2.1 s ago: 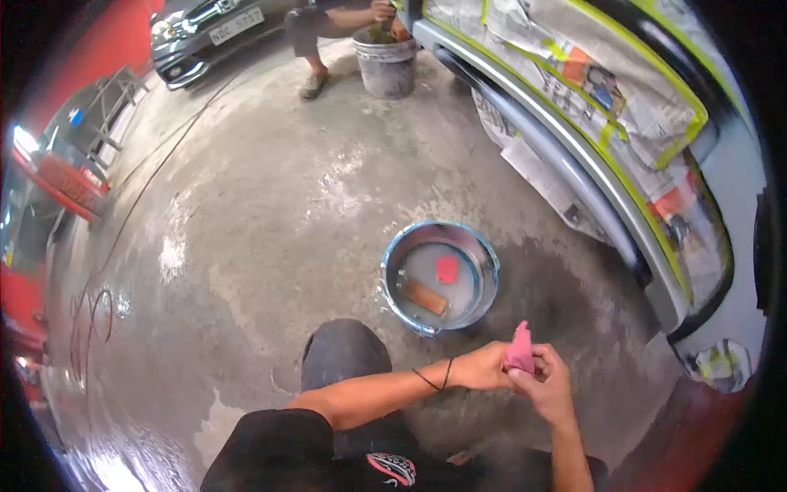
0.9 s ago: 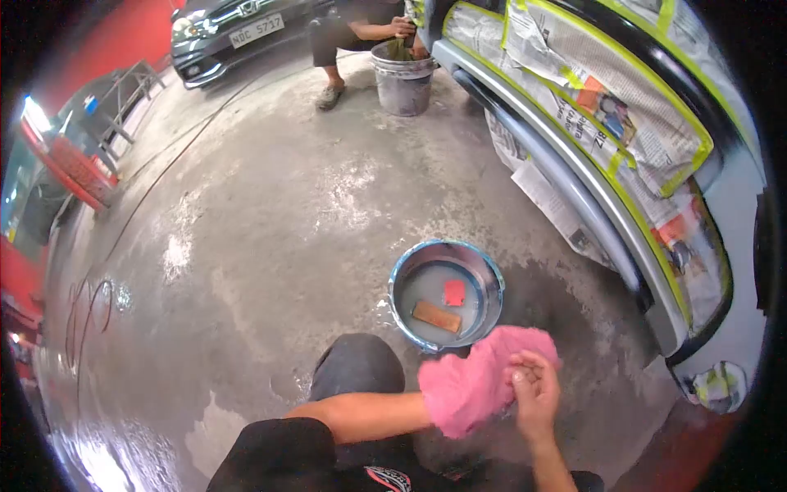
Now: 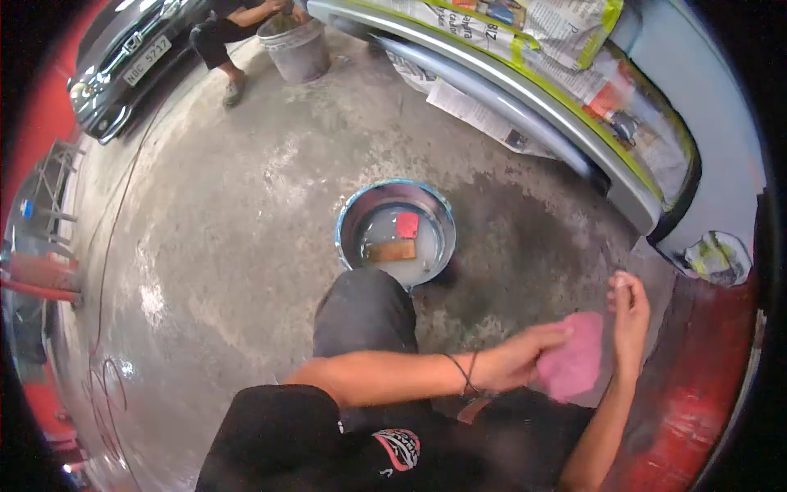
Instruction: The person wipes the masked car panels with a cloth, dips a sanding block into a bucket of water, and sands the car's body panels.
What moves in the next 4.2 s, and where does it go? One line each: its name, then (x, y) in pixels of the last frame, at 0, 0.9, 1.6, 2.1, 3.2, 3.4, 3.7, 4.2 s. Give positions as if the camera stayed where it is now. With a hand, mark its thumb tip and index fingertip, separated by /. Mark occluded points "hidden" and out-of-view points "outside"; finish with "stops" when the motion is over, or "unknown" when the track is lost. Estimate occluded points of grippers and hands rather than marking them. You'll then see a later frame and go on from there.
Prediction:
pink cloth: (572, 357) (502, 130) (563, 172) (586, 188) (498, 142) (525, 163) (529, 154) (529, 165)
left hand: (568, 320)/(589, 327) (553, 150)/(540, 121) (553, 143)/(569, 140) (587, 180)/(585, 164) (498, 102)/(501, 65) (527, 125)/(526, 78) (531, 122)/(519, 74) (528, 127)/(511, 71)
right hand: (619, 279)/(613, 281) (595, 327)/(593, 316) (558, 344)/(559, 335) (541, 362)/(543, 352) (533, 413)/(521, 407) (530, 410)/(519, 403) (533, 413)/(522, 405) (543, 414)/(531, 404)

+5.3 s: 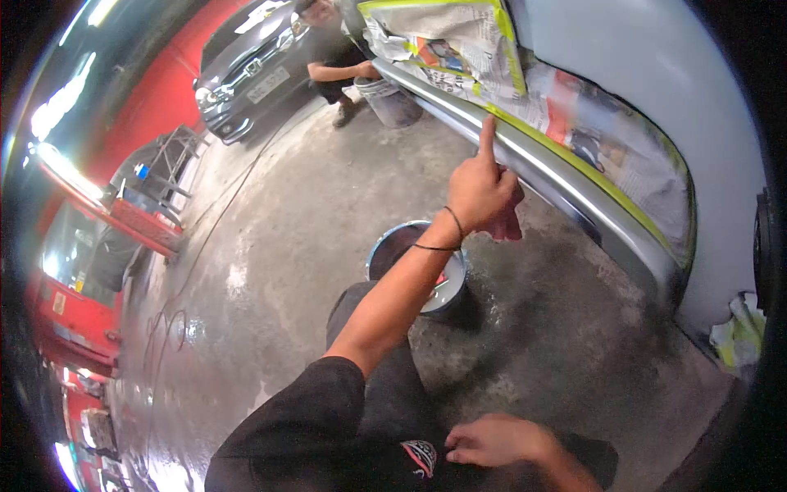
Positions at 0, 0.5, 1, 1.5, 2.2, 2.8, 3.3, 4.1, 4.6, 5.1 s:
pink cloth: (505, 218) (495, 205) (473, 160) (655, 254) (526, 317) (653, 319) (652, 315) (721, 150) outside outside
left hand: (505, 174)/(483, 121) (505, 159)/(489, 112) (449, 130)/(462, 117) (648, 292)/(665, 280) (523, 284)/(544, 298) (433, 199)/(455, 201) (415, 186)/(436, 184) (438, 194)/(459, 195) (444, 195)/(468, 203) (468, 217)/(484, 227)
right hand: (452, 457)/(453, 446) (465, 444)/(466, 426) (480, 428)/(487, 423) (475, 430)/(478, 417) (532, 332)/(539, 325) (681, 296)/(662, 276) (685, 307)/(670, 285) unknown

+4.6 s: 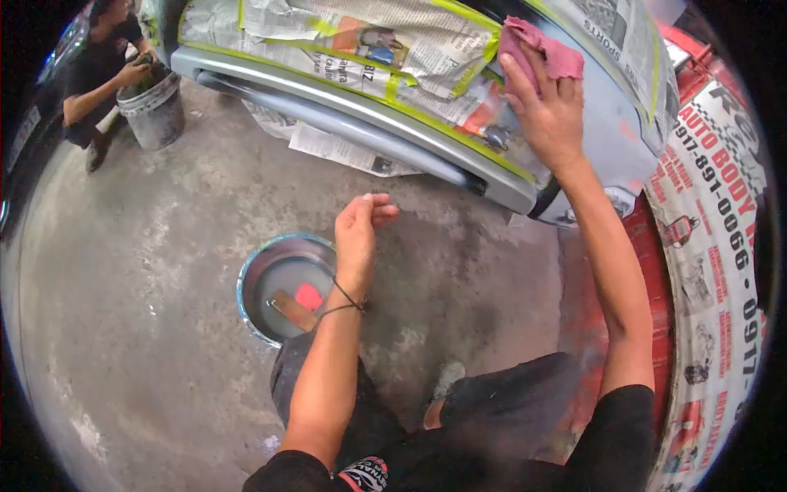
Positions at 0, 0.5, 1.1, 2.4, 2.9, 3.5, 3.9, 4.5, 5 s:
pink cloth: (541, 52) (547, 59) (530, 247) (428, 301) (387, 269) (390, 276) (388, 331) (206, 320) (90, 310)
left hand: (365, 195)/(384, 197) (383, 210)/(393, 215) (379, 238)/(366, 238) (559, 400)/(547, 386) (618, 456)/(618, 437) outside/(409, 453) (391, 328)/(393, 307) (214, 314)/(213, 302) (56, 276)/(68, 294)
right hand: (518, 97)/(510, 59) (517, 97)/(511, 61) (564, 228)/(561, 210) (426, 280)/(414, 276) (385, 244)/(372, 244) (405, 235)/(374, 251) (413, 315)/(397, 317) (330, 251)/(349, 277) (308, 67)/(338, 103)

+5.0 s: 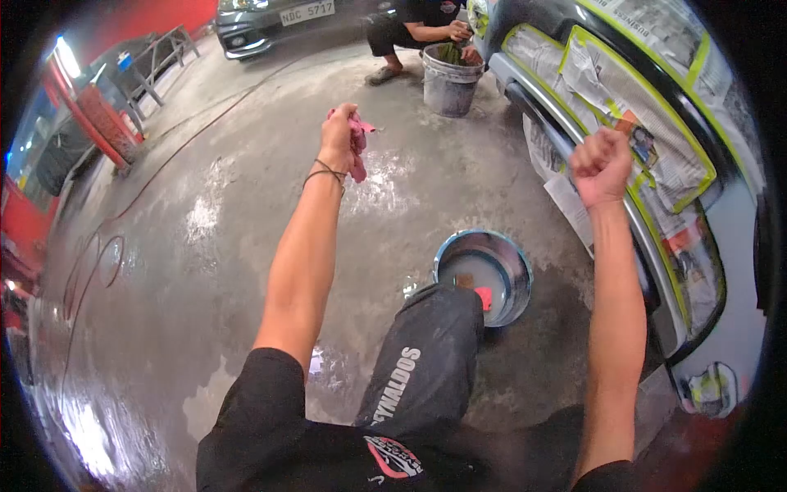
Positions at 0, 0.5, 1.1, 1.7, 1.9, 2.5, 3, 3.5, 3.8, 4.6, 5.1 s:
pink cloth: (357, 141) (529, 255) (536, 266) (516, 251) (555, 288) (568, 311) (544, 288) (513, 260) (510, 255) (533, 270) (529, 271)
dark gray sandpaper block: hidden hidden hidden hidden (490, 267) (488, 257) (479, 270) (584, 288) hidden hidden hidden
left hand: (352, 102)/(352, 118) (521, 215)/(523, 232) (541, 236)/(541, 250) (513, 226)/(518, 241) (569, 273)/(564, 290) (579, 295)/(574, 314) (540, 265)/(543, 278) (493, 226)/(509, 245) (486, 224)/(503, 237) (529, 232)/(530, 243) (522, 228)/(527, 243)
right hand: (606, 126)/(611, 159) (500, 252)/(500, 267) (478, 288)/(483, 287) (483, 280)/(490, 268) (503, 270)/(498, 270) (495, 249)/(491, 242) (493, 263)/(501, 267) (593, 289)/(593, 273) (558, 354)/(551, 341) (731, 223)/(735, 193) (734, 228)/(740, 194)

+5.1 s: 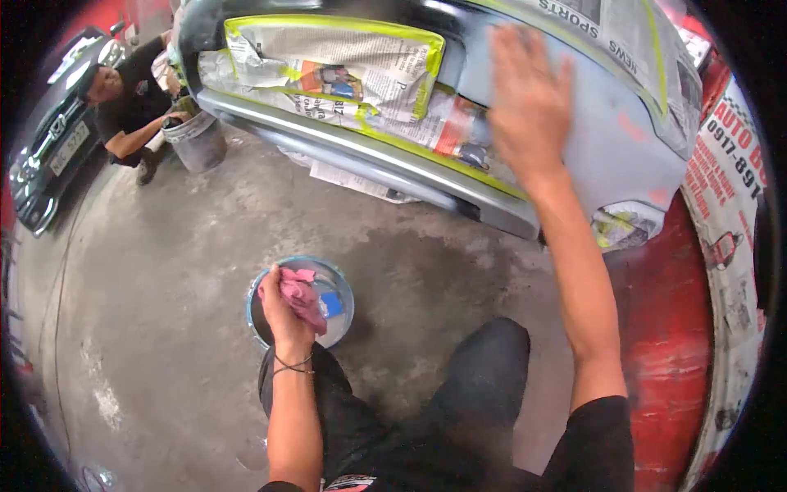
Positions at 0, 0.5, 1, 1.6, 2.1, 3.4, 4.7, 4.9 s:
dark gray sandpaper block: hidden hidden hidden hidden (552, 129) (472, 99) (490, 104) (493, 105)
left hand: (266, 267)/(281, 275) (280, 266)/(302, 282) (277, 274)/(296, 291) (280, 273)/(301, 287) (274, 269)/(293, 282) (273, 276)/(290, 290) (295, 271)/(314, 290) (287, 272)/(304, 291)
right hand: (511, 76)/(495, 32) (549, 86)/(547, 53) (456, 57)/(452, 14) (482, 122)/(478, 79) (539, 159)/(526, 124) (486, 130)/(458, 95) (495, 63)/(480, 23) (485, 133)/(472, 97)

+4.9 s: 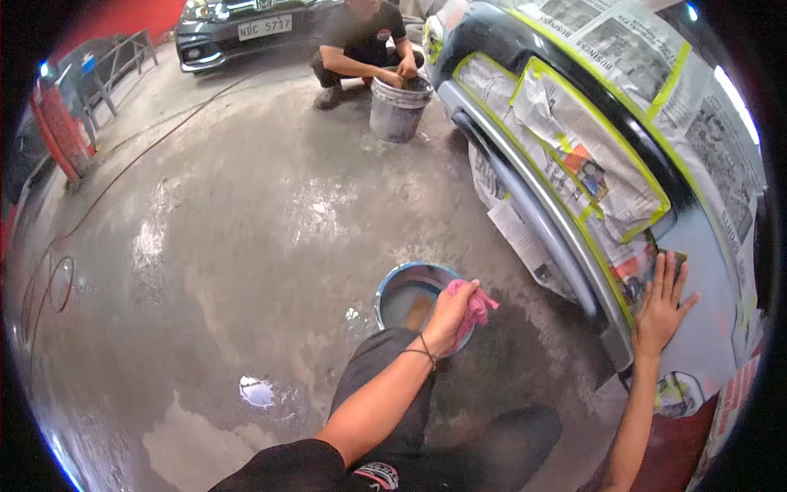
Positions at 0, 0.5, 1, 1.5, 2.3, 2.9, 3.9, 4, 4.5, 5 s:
pink cloth: (473, 307) (476, 302) (479, 306) (476, 313) (480, 295) (510, 364) (716, 351) (714, 356) (695, 301) (705, 322)
left hand: (478, 283)/(483, 307) (478, 275)/(483, 292) (479, 280)/(486, 298) (481, 276)/(490, 297) (470, 266)/(495, 267) (511, 336)/(526, 335) (705, 389)/(723, 371) (695, 393)/(714, 385) (678, 319)/(695, 316) (695, 329)/(712, 327)
right hand: (655, 280)/(664, 254) (665, 258)/(675, 229) (670, 236)/(676, 204) (679, 247)/(691, 217) (608, 296)/(616, 277) (537, 313)/(541, 299) (503, 371)/(503, 356) (507, 370)/(508, 354) (503, 378)/(500, 364) (517, 367)/(515, 357)

